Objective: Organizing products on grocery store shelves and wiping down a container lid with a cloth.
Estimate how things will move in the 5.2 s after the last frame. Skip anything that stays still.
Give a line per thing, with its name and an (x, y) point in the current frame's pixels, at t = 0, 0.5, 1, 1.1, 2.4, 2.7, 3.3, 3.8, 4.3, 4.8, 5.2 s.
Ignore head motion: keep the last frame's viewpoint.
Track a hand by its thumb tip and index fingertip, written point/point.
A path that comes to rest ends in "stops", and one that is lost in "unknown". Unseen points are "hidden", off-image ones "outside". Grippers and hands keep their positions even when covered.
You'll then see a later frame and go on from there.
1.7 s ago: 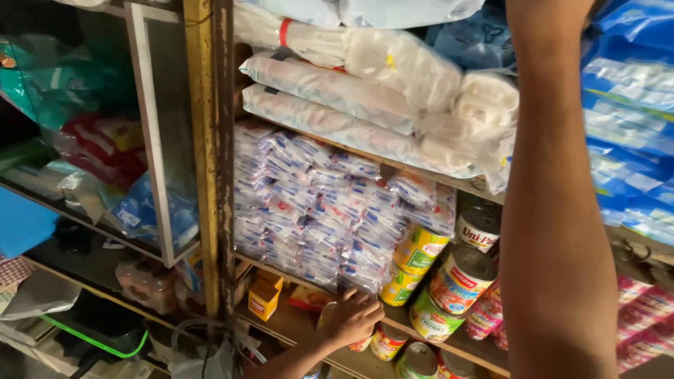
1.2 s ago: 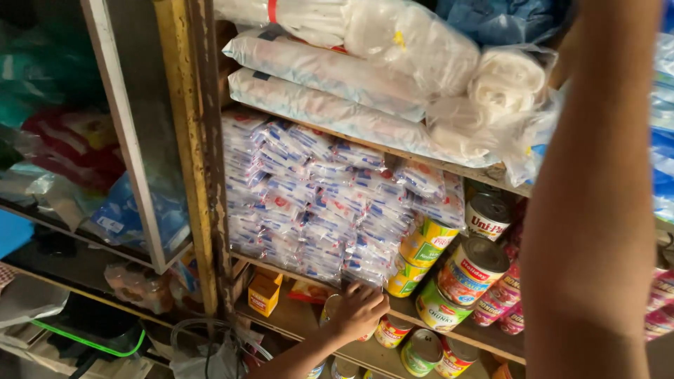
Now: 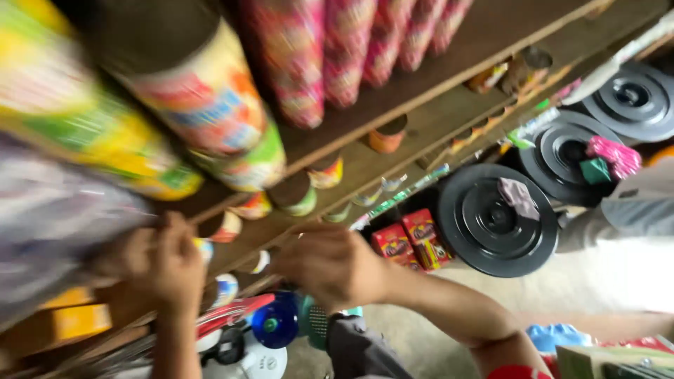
pale lilac cloth: (518, 197) (518, 197) (518, 197) (518, 197) (518, 197) (518, 197) (521, 242) (470, 220) (552, 285) (495, 326) (474, 304)
right hand: (300, 274)/(277, 274) (416, 333)/(413, 334) outside outside outside (555, 353)/(553, 353) (507, 247)/(513, 234) (463, 228)/(462, 214) (540, 291)/(550, 280) (485, 337)/(485, 317) (538, 297)/(538, 290)

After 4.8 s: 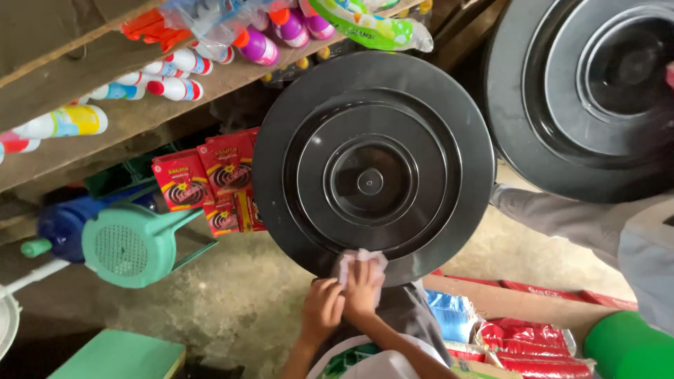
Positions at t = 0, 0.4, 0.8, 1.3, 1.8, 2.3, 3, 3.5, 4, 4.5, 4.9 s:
pale lilac cloth: (361, 268) (316, 262) (284, 150) (421, 135) (425, 99) (261, 173) (448, 196) (281, 220) (363, 144) (315, 147) (365, 147)
left hand: (335, 294)/(335, 282) (342, 278)/(329, 248) (298, 163)/(294, 141) (438, 157)/(440, 139) (435, 115)/(448, 92) (271, 166)/(256, 151) (447, 231)/(473, 223) (296, 238)/(301, 222) (384, 163)/(405, 154) (334, 159)/(347, 132) (392, 160)/(406, 149)
right hand: (341, 285)/(350, 259) (431, 238)/(437, 225) (429, 226)/(456, 221) (427, 227)/(455, 221) (424, 227)/(456, 221) (423, 225)/(452, 220) (478, 252)/(486, 243) (451, 247)/(470, 242) (446, 237)/(471, 240) (442, 235)/(466, 239) (440, 233)/(465, 239)

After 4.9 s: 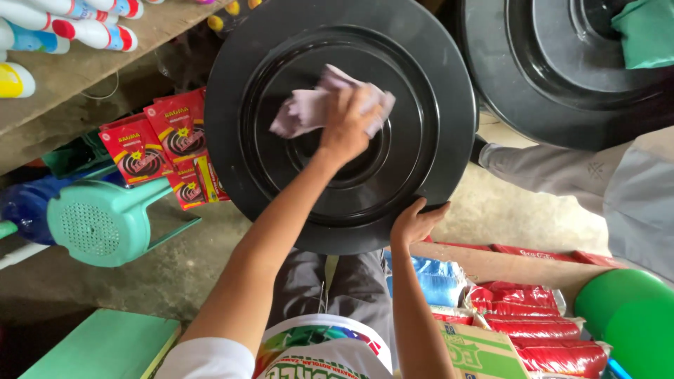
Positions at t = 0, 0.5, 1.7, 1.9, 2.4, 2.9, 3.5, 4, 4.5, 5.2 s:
pale lilac cloth: (332, 105) (273, 134) (370, 158) (350, 108) (336, 184) (440, 100) (405, 49) (254, 175) (293, 195) (356, 279)
left hand: (366, 121)/(381, 106) (299, 137)/(298, 104) (373, 179)/(391, 167) (344, 117)/(369, 106) (342, 196)/(352, 174) (430, 104)/(433, 75) (397, 39)/(381, 33) (263, 191)/(242, 169) (285, 203)/(265, 180) (306, 239)/(325, 203)
right hand: (425, 199)/(452, 203) (426, 201)/(452, 204) (423, 206)/(451, 209) (424, 207)/(453, 211) (425, 206)/(454, 210) (422, 208)/(451, 213) (425, 209)/(452, 213) (420, 219)/(450, 216) (461, 240)/(496, 218) (406, 340)/(472, 266)

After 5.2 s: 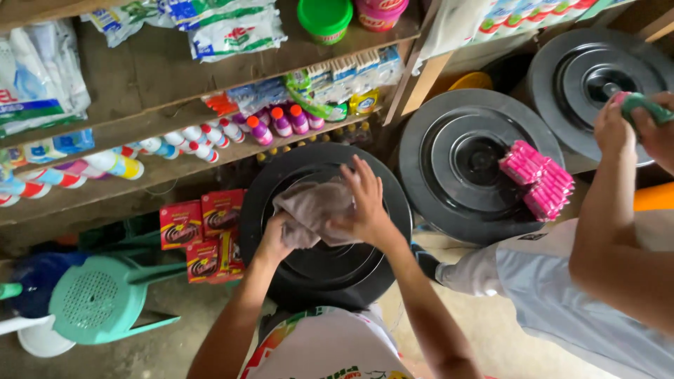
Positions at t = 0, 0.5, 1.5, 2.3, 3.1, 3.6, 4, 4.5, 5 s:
pale lilac cloth: (314, 213) (329, 208) (314, 223) (318, 220) (329, 250) (317, 233) (295, 251) (285, 264) (293, 252)
left hand: (293, 209)/(305, 195) (304, 225)/(311, 219) (299, 225)/(288, 222) (307, 242)/(296, 233) (311, 252)/(302, 220) (303, 237)/(302, 227) (280, 264)/(274, 246) outside/(71, 259) (166, 308)/(173, 303)
right hand: (330, 218)/(345, 166) (335, 213)/(341, 203) (334, 206)/(332, 199) (337, 213)/(319, 211) (331, 244)/(327, 233) (346, 243)/(320, 228) (303, 250)/(297, 244) (286, 270)/(287, 262) (293, 261)/(303, 246)

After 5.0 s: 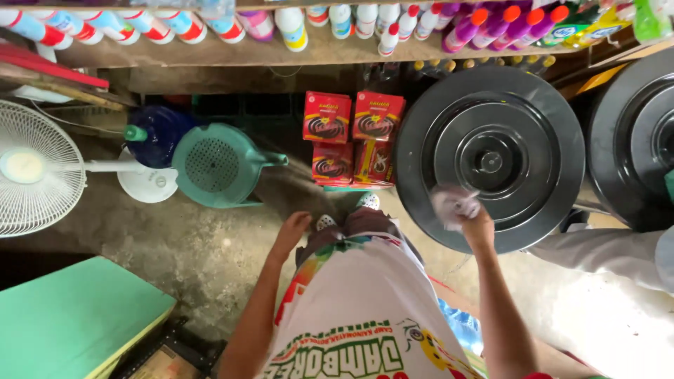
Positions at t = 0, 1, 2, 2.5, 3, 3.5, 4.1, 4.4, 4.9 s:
pale lilac cloth: (454, 204) (426, 200) (435, 196) (418, 189) (411, 181) (416, 208) (362, 317) (363, 330) (350, 308)
left hand: (309, 217)/(311, 212) (294, 114)/(292, 109) (284, 156)/(281, 152) (273, 246)/(267, 247) (261, 231)/(257, 232) (248, 167)/(243, 169) (264, 185)/(261, 182) (278, 224)/(275, 220) (255, 212)/(251, 208)
right hand: (454, 214)/(466, 201) (418, 205)/(427, 203) (427, 201)/(433, 190) (415, 195)/(416, 187) (410, 188)/(411, 179) (412, 211)/(412, 205) (364, 314)/(370, 313) (363, 330)/(373, 327) (350, 311)/(356, 307)

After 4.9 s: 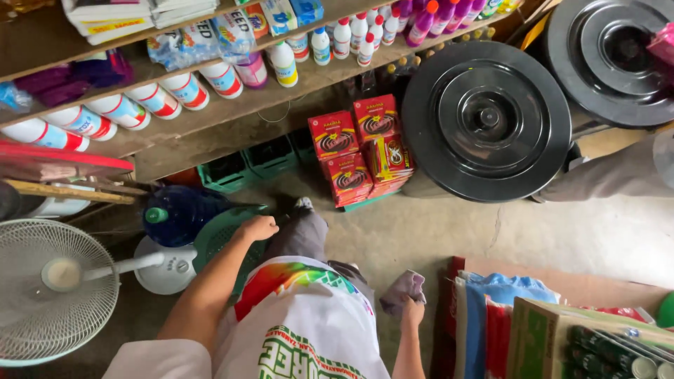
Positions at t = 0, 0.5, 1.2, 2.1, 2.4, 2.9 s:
pale lilac cloth: (403, 292) (376, 255) (355, 227) (348, 230) (351, 245) (350, 254)
mint green plastic stool: (223, 240) (225, 204) (260, 195) (302, 221) stops
left hand: (278, 228)/(273, 227) (256, 200)/(255, 200) (282, 202)/(280, 199) (299, 191)/(295, 189) (303, 165)/(302, 166) (308, 110)/(308, 105)
right hand: (405, 294)/(409, 289) (367, 260)/(372, 260) (345, 228)/(363, 227) (338, 229)/(354, 230) (342, 243)/(358, 245) (344, 250)/(357, 255)

